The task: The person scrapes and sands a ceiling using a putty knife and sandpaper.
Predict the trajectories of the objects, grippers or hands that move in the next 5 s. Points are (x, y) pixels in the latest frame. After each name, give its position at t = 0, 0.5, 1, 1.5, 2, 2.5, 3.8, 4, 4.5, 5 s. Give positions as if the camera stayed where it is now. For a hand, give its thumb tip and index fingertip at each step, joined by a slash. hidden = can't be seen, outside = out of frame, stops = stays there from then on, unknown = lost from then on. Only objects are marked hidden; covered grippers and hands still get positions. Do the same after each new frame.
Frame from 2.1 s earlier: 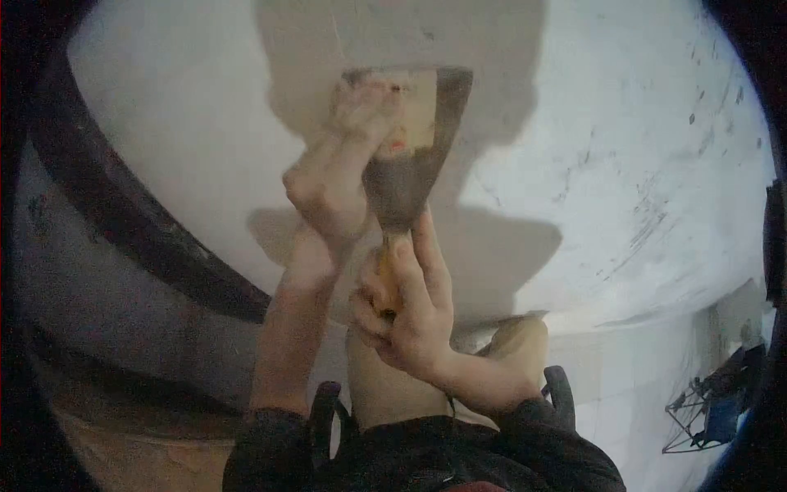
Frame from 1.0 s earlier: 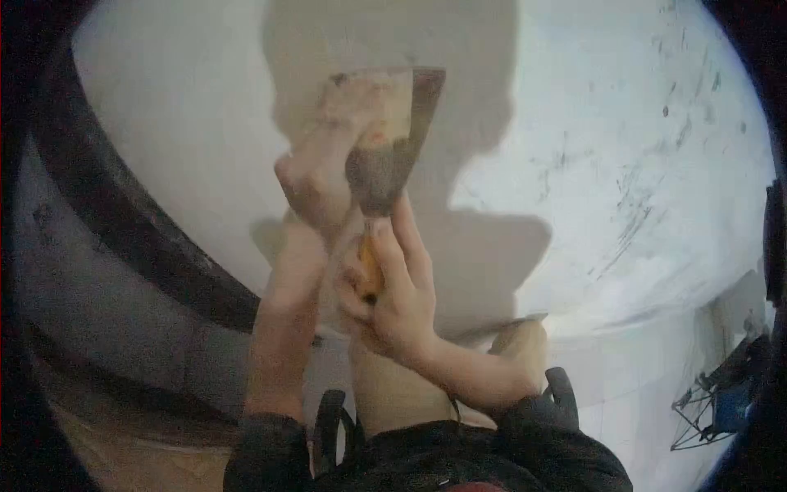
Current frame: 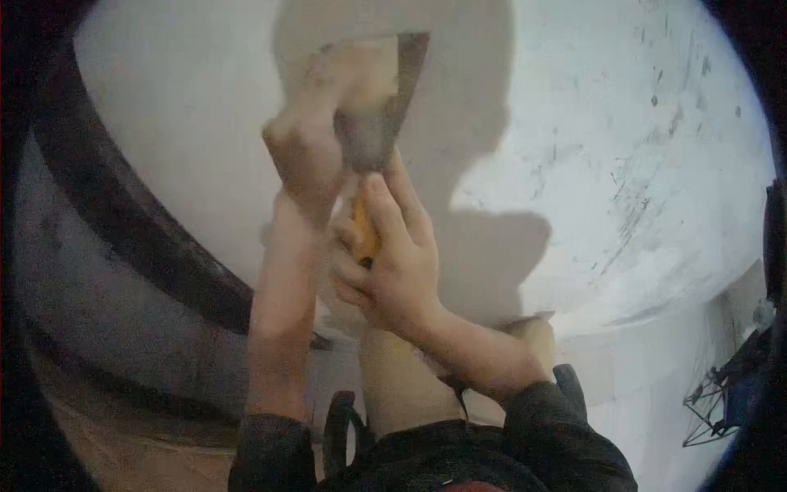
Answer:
putty knife with yellow handle: (371, 129) (376, 138) (373, 125) (369, 116) (396, 185) (412, 188) (408, 179) (404, 152) (422, 155) (419, 178)
left hand: (352, 88)/(361, 60) (361, 94)/(366, 68) (372, 80)/(366, 54) (363, 76)/(364, 52) (381, 156)/(380, 126) (401, 180)/(399, 142) (401, 155)/(405, 125) (391, 129)/(398, 96) (415, 131)/(414, 102) (410, 140)/(419, 111)
right hand: (374, 177)/(372, 136) (382, 179)/(372, 144) (377, 169)/(359, 139) (372, 162)/(360, 127) (395, 236)/(391, 204) (424, 233)/(405, 205) (414, 213)/(397, 197) (408, 188)/(391, 168) (427, 188)/(405, 173) (428, 203)/(405, 188)

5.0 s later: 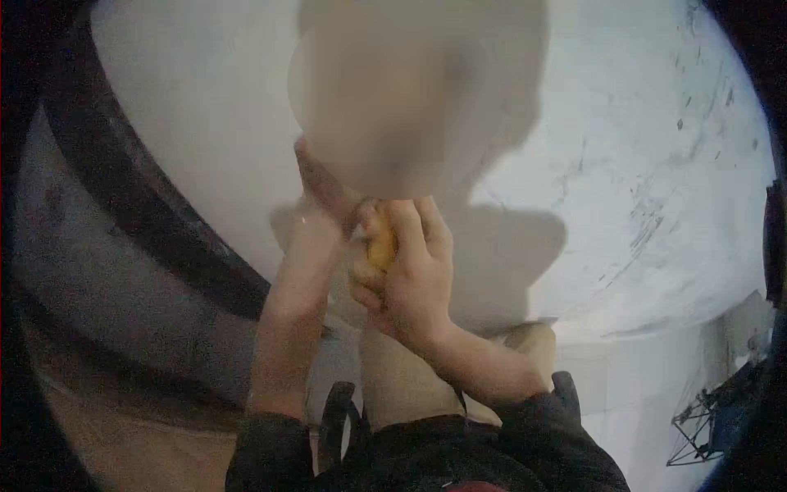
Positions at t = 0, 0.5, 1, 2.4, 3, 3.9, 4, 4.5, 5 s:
putty knife with yellow handle: (396, 154) (367, 114) (383, 102) (455, 350) (468, 301) (469, 237) (453, 225) (478, 241) (431, 234)
left hand: (390, 110)/(401, 75) (378, 75)/(386, 45) (385, 68)/(391, 29) (421, 324)/(425, 323) (436, 256)/(445, 266) (421, 190)/(440, 197) (404, 183)/(426, 186) (428, 196)/(448, 201) (373, 194)/(400, 198)
right hand: (403, 184)/(378, 165) (384, 157)/(359, 149) (393, 142)/(370, 142) (476, 373)/(473, 355) (474, 334)/(468, 322) (475, 273)/(472, 285) (462, 264)/(459, 277) (487, 276)/(480, 281) (443, 273)/(439, 270)

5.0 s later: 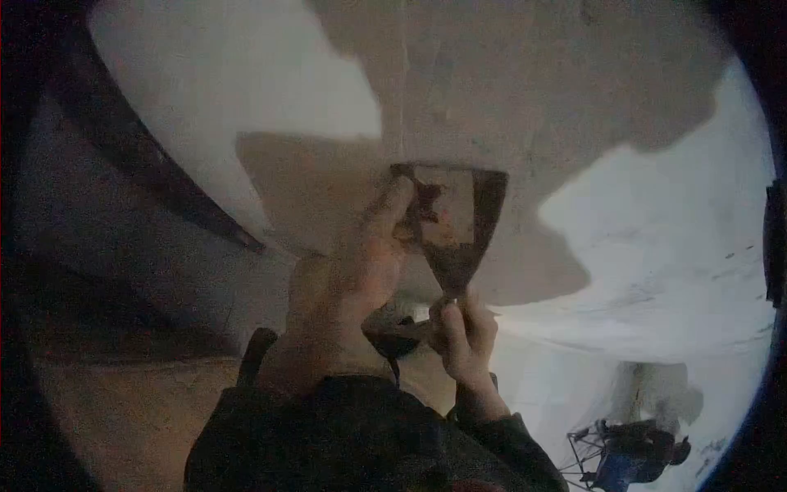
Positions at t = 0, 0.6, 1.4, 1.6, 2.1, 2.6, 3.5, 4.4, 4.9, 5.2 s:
putty knife with yellow handle: (453, 256) (437, 279) (434, 245) (432, 236) (432, 236) (457, 245) (431, 230) (476, 336) stops
left hand: (396, 181)/(425, 189) (377, 204)/(402, 197) (374, 163)/(402, 174) (370, 156)/(400, 162) (368, 152)/(401, 161) (386, 155)/(417, 166) (370, 150)/(397, 156) (469, 285)/(472, 290) (467, 288)/(473, 284) (473, 284)/(472, 282)
right hand: (449, 304)/(441, 292) (439, 325)/(433, 303) (437, 292)/(434, 269) (434, 289)/(434, 262) (441, 292)/(427, 268) (468, 292)/(453, 270) (437, 276)/(433, 254) (463, 361)/(445, 344) stops

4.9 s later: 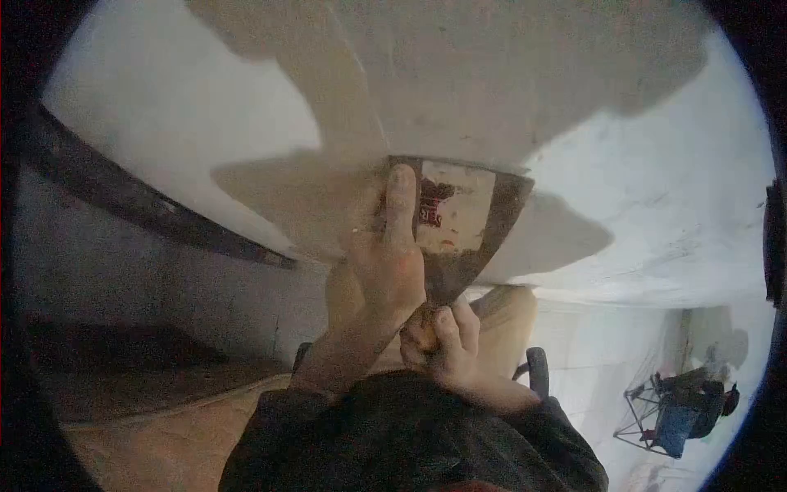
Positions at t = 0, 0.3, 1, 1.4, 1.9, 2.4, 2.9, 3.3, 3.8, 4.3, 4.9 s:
putty knife with yellow handle: (450, 264) (448, 259) (458, 270) (462, 267) (472, 268) (486, 260) (494, 256) (500, 270) (520, 277) (554, 281) (557, 285)
left hand: (395, 181)/(419, 183) (401, 172)/(414, 179) (416, 180)/(430, 179) (416, 178)/(437, 190) (437, 182)/(449, 189) (454, 178)/(459, 186) (471, 176)/(473, 179) (487, 190)/(472, 182) (516, 205)/(505, 194) (556, 214)/(548, 203) (561, 244)/(549, 218)
right hand: (438, 313)/(419, 300) (440, 305)/(416, 293) (452, 312)/(434, 308) (450, 313)/(435, 312) (464, 301)/(444, 299) (481, 299)/(458, 291) (490, 297)/(464, 284) (495, 304)/(472, 290) (511, 316)/(490, 306) (544, 323)/(523, 308) (551, 327)/(537, 301)

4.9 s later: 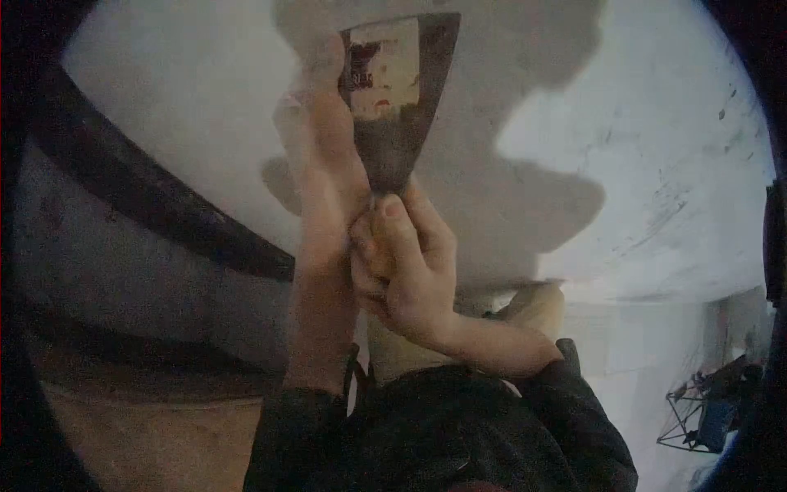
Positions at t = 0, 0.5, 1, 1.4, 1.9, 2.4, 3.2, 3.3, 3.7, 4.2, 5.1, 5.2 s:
putty knife with yellow handle: (389, 141) (407, 123) (423, 130) (400, 75) (399, 58) (433, 170) (472, 318) (472, 318) (475, 319) (482, 323) (520, 282) (536, 269)
left hand: (330, 72)/(358, 75) (340, 30)/(373, 41) (353, 6)/(377, 27) (353, 8)/(379, 32) outside (407, 87)/(399, 94) (385, 315)/(373, 300) (410, 318)/(397, 301) (428, 320)/(418, 299) (422, 360)/(429, 350) (497, 309)/(503, 284) (501, 285)/(512, 262)
right hand: (394, 199)/(372, 170) (413, 173)/(392, 144) (421, 172)/(395, 145) (412, 134)/(382, 111) (404, 114)/(380, 87) (427, 230)/(419, 194) (479, 348)/(479, 338) (476, 347)/(479, 335) (471, 342)/(466, 341) (479, 346)/(479, 339) (512, 317)/(519, 292) (523, 313)/(529, 284)

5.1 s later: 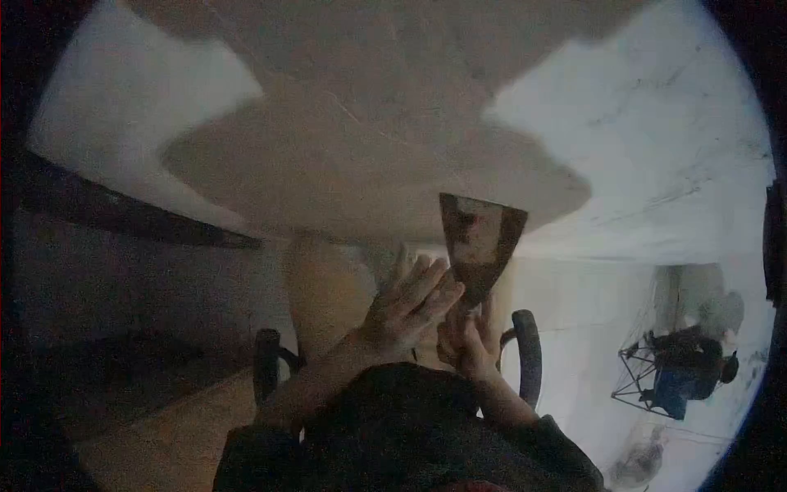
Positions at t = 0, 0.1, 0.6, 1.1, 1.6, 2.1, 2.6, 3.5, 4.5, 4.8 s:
putty knife with yellow handle: (477, 273) (503, 271) (515, 281) (506, 248) (516, 252) (507, 247) (506, 247) (525, 243) (500, 239) (495, 260)
left hand: (448, 310)/(459, 289) (456, 289)/(476, 271) (494, 267)/(521, 238) (491, 232)/(504, 197) (503, 239)/(512, 206) (491, 233)/(504, 204) (492, 233)/(501, 201) (496, 239)/(503, 198) (468, 228)/(470, 185) (455, 249)/(465, 206)
right hand: (467, 320)/(474, 282) (482, 322)/(488, 281) (490, 337)/(482, 291) (513, 284)/(489, 281) (518, 287)/(501, 291) (512, 289)/(493, 279) (516, 290)/(494, 273) (541, 286)/(522, 286) (521, 308)/(506, 270) (517, 312)/(495, 277)

